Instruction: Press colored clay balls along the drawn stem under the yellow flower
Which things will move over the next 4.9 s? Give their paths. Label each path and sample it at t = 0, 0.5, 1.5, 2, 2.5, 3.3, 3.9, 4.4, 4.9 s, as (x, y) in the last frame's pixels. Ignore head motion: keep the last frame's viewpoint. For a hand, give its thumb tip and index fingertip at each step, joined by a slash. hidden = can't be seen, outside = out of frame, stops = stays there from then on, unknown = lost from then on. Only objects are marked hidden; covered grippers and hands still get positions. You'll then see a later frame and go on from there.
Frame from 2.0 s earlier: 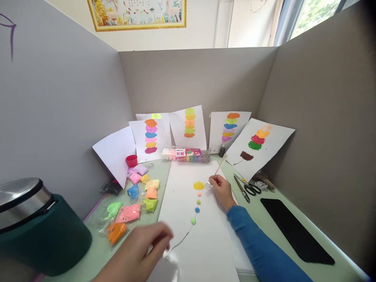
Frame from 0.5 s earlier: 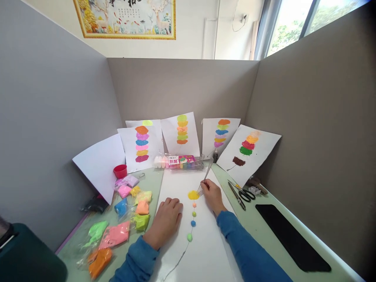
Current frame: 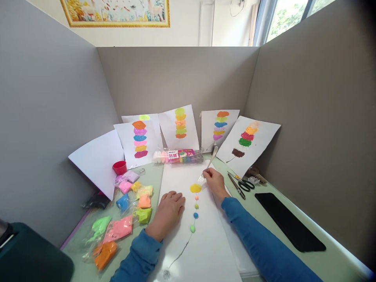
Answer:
metal fork: (208, 166) (208, 170) (208, 170) (207, 169) (205, 170) (202, 170) (205, 170) (203, 170) (201, 170)
left hand: (182, 205)/(186, 206) (183, 206)/(186, 199) stops

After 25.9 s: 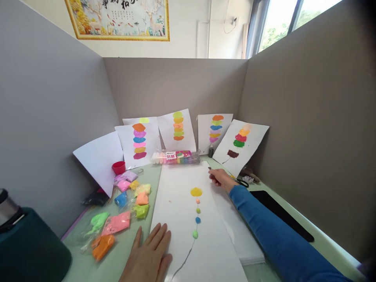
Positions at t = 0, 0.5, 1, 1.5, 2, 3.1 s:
metal fork: (212, 172) (247, 208) (279, 236) (263, 263) (268, 220) (270, 248)
white paper sheet with clay flower and drawn stem: (189, 215) (189, 215) (189, 215) (189, 215) (191, 217) (196, 241)
left hand: (169, 253)/(175, 234) (156, 268)/(157, 244) outside/(151, 254) outside/(156, 263) outside/(154, 255) outside
right hand: (209, 169)/(209, 174) (244, 205)/(248, 213) (279, 242)/(277, 255) (269, 266)/outside (273, 236)/(269, 240) (280, 279)/(273, 275)

